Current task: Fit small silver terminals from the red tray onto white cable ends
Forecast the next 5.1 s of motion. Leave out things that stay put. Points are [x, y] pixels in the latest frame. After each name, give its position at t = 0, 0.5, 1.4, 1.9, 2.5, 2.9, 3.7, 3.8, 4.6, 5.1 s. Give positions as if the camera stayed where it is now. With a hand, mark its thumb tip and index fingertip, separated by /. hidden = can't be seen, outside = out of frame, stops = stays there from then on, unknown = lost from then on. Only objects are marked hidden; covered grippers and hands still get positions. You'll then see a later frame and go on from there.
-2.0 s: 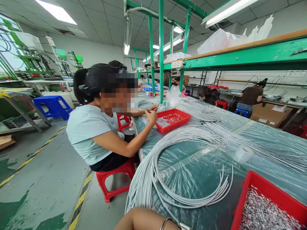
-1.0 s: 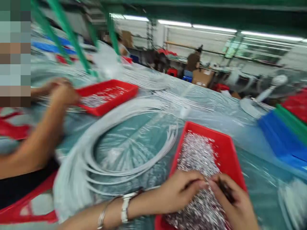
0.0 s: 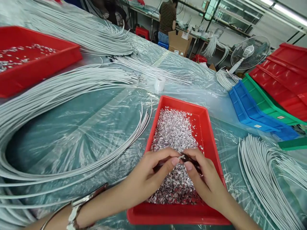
small dark snips: [189, 160] [187, 164] [193, 164] [199, 186] [198, 179] [201, 175] [202, 173] [202, 173] [205, 175] [210, 169]
white cable: [55, 204] [62, 199] [56, 201] [79, 191] [94, 186] [102, 182] [113, 177] [115, 176] [115, 174] [91, 188]
left hand: [179, 159]/[182, 167] [178, 161]/[178, 172] [174, 164]/[177, 170] [178, 170]/[182, 180] [178, 173]/[183, 181] [180, 177]/[183, 181] [179, 182]/[179, 192] [180, 184]/[182, 191] [163, 202]/[181, 185] [181, 173]/[174, 189]
right hand: [184, 163]/[181, 161] [184, 164]/[175, 160] [188, 162]/[183, 158] [199, 178]/[185, 171] [190, 181]/[185, 181] [187, 178]/[195, 186] [185, 179]/[189, 184] [184, 178]/[188, 183] [185, 183]/[190, 188] [187, 170]/[184, 167]

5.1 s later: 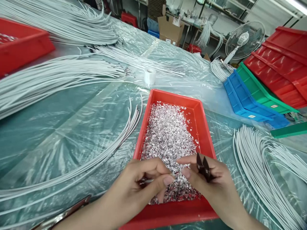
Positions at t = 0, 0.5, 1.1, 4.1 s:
small dark snips: [203, 168] [200, 191] [200, 188] [217, 145]
white cable: [53, 210] outside outside hidden
left hand: [172, 175]/[165, 193] [171, 173]/[161, 192] [171, 172]/[160, 192] [55, 210]/[67, 194]
right hand: [180, 170]/[176, 168] [179, 174]/[175, 180] [181, 181]/[175, 186] [206, 142]/[206, 142]

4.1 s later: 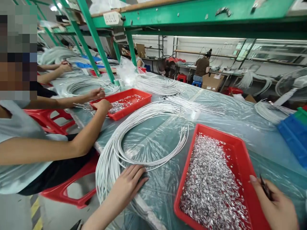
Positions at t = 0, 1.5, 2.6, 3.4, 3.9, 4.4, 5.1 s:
small dark snips: [265, 188] [256, 199] [250, 214] [249, 214] [248, 215] [276, 229] [267, 229]
white cable: hidden [163, 173] [174, 173] [174, 173] [176, 173] [178, 174] [172, 176]
left hand: [147, 178]/[147, 174] [238, 191]/[231, 206] [237, 204]/[244, 211] [230, 205]/[242, 205] [227, 206]/[238, 212] [231, 202]/[239, 211] [233, 201]/[236, 211]
right hand: [250, 180]/[250, 182] [257, 198]/[246, 190] [240, 215]/[237, 201] [240, 217]/[239, 204] [238, 216]/[240, 200] [246, 217]/[248, 201] [246, 217]/[240, 208]

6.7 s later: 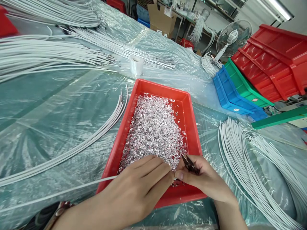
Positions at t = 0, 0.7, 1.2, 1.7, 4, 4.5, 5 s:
small dark snips: [190, 165] [201, 169] [199, 178] [197, 177] hidden hidden [198, 154]
white cable: [62, 193] [41, 207] [43, 206] [44, 206] hidden hidden hidden
left hand: [167, 180]/[172, 182] [168, 166]/[167, 177] [170, 169]/[170, 183] [170, 168]/[170, 181] unknown
right hand: [173, 179]/[180, 179] [182, 166]/[182, 166] [177, 169]/[176, 169] [177, 170]/[176, 174] unknown

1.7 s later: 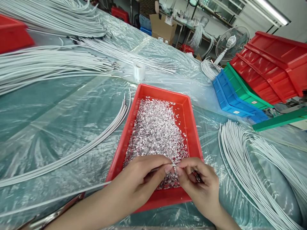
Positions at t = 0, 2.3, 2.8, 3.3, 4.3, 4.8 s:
small dark snips: [197, 176] hidden hidden [198, 155] [191, 181] [185, 179]
white cable: hidden hidden hidden [121, 130] [23, 211] [35, 209]

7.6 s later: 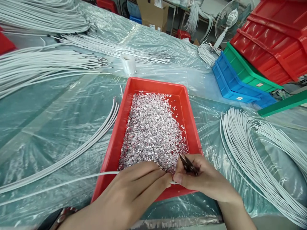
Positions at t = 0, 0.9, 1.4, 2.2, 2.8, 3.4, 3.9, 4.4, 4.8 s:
small dark snips: [189, 166] [200, 176] [194, 184] [194, 177] [194, 179] [200, 169] [207, 155] [197, 153] [194, 155]
white cable: [62, 184] [19, 225] outside outside outside outside hidden hidden hidden
left hand: [161, 188]/[174, 180] [165, 173]/[164, 186] [166, 172]/[165, 186] [164, 173]/[164, 185] [161, 176]/[165, 182] [157, 170]/[161, 177] unknown
right hand: [171, 187]/[183, 183] [176, 172]/[177, 168] [174, 171]/[172, 175] [173, 171]/[172, 179] [173, 172]/[172, 178] [179, 165]/[177, 171] [189, 149]/[192, 160] [180, 153]/[182, 158] [178, 153]/[181, 161]

